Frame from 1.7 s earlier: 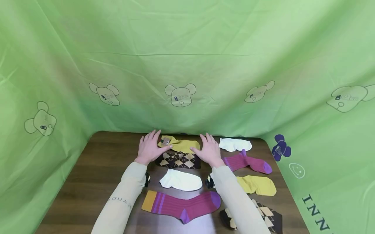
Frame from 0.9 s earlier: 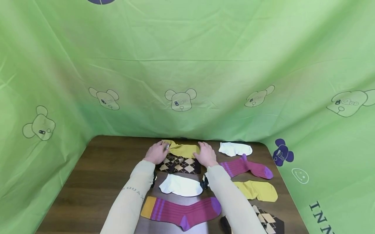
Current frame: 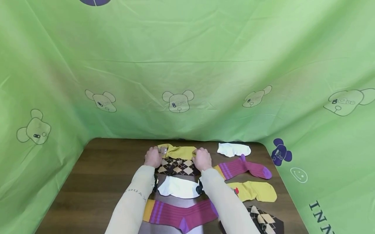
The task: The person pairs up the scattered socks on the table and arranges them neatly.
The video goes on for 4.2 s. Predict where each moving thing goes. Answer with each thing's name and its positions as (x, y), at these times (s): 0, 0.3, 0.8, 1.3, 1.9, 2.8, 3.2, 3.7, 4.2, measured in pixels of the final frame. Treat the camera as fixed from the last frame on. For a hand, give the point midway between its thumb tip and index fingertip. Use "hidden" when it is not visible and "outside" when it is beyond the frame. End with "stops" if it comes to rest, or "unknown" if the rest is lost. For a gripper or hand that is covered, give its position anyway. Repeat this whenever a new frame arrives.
yellow sock with bear design: (178, 152) (178, 152) (177, 152) (176, 153) (176, 151) (172, 149) (168, 148) (164, 148) (159, 148)
left hand: (163, 154) (161, 154) (163, 152) (165, 148) (164, 143) (154, 143) (146, 143) (139, 143) (134, 143)
right hand: (196, 156) (197, 154) (198, 152) (195, 153) (197, 149) (194, 151) (195, 150) (192, 151) (188, 152)

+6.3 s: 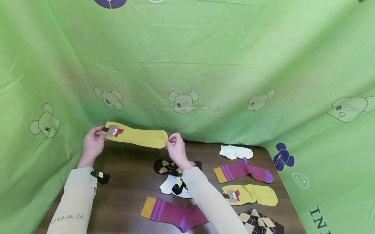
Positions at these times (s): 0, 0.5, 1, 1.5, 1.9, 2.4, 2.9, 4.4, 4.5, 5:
yellow sock with bear design: (137, 136) (130, 139) (129, 143) (130, 152) (131, 154) (130, 154) (130, 154) (129, 157) stops
left hand: (105, 130) (100, 132) (103, 139) (104, 147) (103, 154) (101, 155) (103, 151) (130, 138) (132, 138) (142, 137)
right hand: (170, 141) (161, 144) (156, 152) (149, 163) (151, 164) (149, 167) (148, 163) (161, 143) (163, 142) (172, 142)

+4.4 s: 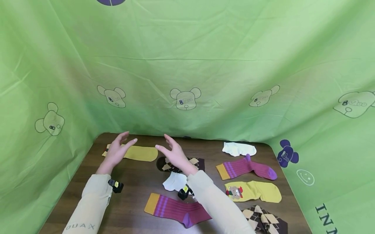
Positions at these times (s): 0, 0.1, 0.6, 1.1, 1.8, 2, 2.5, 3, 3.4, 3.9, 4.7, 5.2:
left hand: (133, 136) (135, 135) (145, 135) (157, 137) (171, 141) (174, 143) (186, 148) (196, 152) (205, 157) (218, 172) (233, 187) (236, 188)
right hand: (164, 140) (166, 139) (174, 139) (187, 139) (207, 142) (212, 143) (227, 145) (250, 146) (260, 147) (270, 152) (279, 167) (280, 175)

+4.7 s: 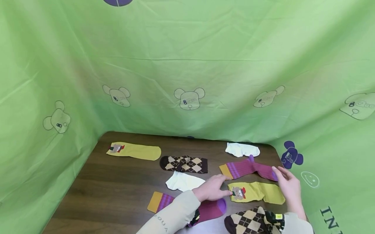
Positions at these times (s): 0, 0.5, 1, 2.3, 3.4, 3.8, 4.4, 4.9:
yellow sock with bear design: (255, 191) (255, 191) (254, 191) (250, 192) (251, 189) (250, 187) (249, 182) (246, 175)
left hand: (236, 187) (239, 189) (237, 196) (229, 193) (230, 186) (230, 183) (229, 176) (226, 169)
right hand: (283, 168) (284, 176) (281, 186) (275, 188) (277, 190) (278, 187) (277, 184) (275, 180)

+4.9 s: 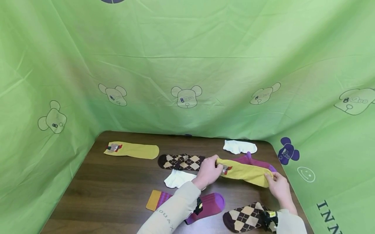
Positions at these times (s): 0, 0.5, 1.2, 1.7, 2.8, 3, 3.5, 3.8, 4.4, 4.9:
yellow sock with bear design: (244, 172) (238, 166) (229, 158) (221, 156) (209, 153) (207, 152) (201, 152) (197, 153) (187, 152) (183, 150)
left hand: (224, 166) (216, 160) (205, 149) (197, 148) (185, 143) (181, 142) (176, 143) (172, 144) (161, 143) (158, 141)
right hand: (272, 176) (270, 172) (262, 166) (255, 163) (242, 161) (240, 160) (234, 158) (228, 156) (217, 158) (213, 156)

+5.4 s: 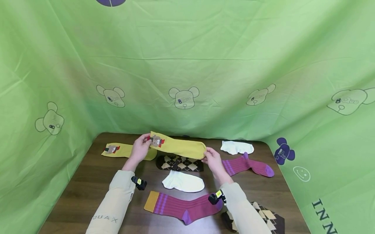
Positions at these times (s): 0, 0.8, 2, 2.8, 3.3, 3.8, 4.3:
yellow sock with bear design: (178, 147) (168, 141) (148, 134) (133, 132) (133, 142) (134, 148) (135, 156)
left hand: (153, 137) (142, 133) (119, 126) (104, 122) (105, 131) (109, 144) (113, 153)
right hand: (207, 151) (198, 143) (181, 135) (166, 133) (161, 142) (162, 152) (163, 161)

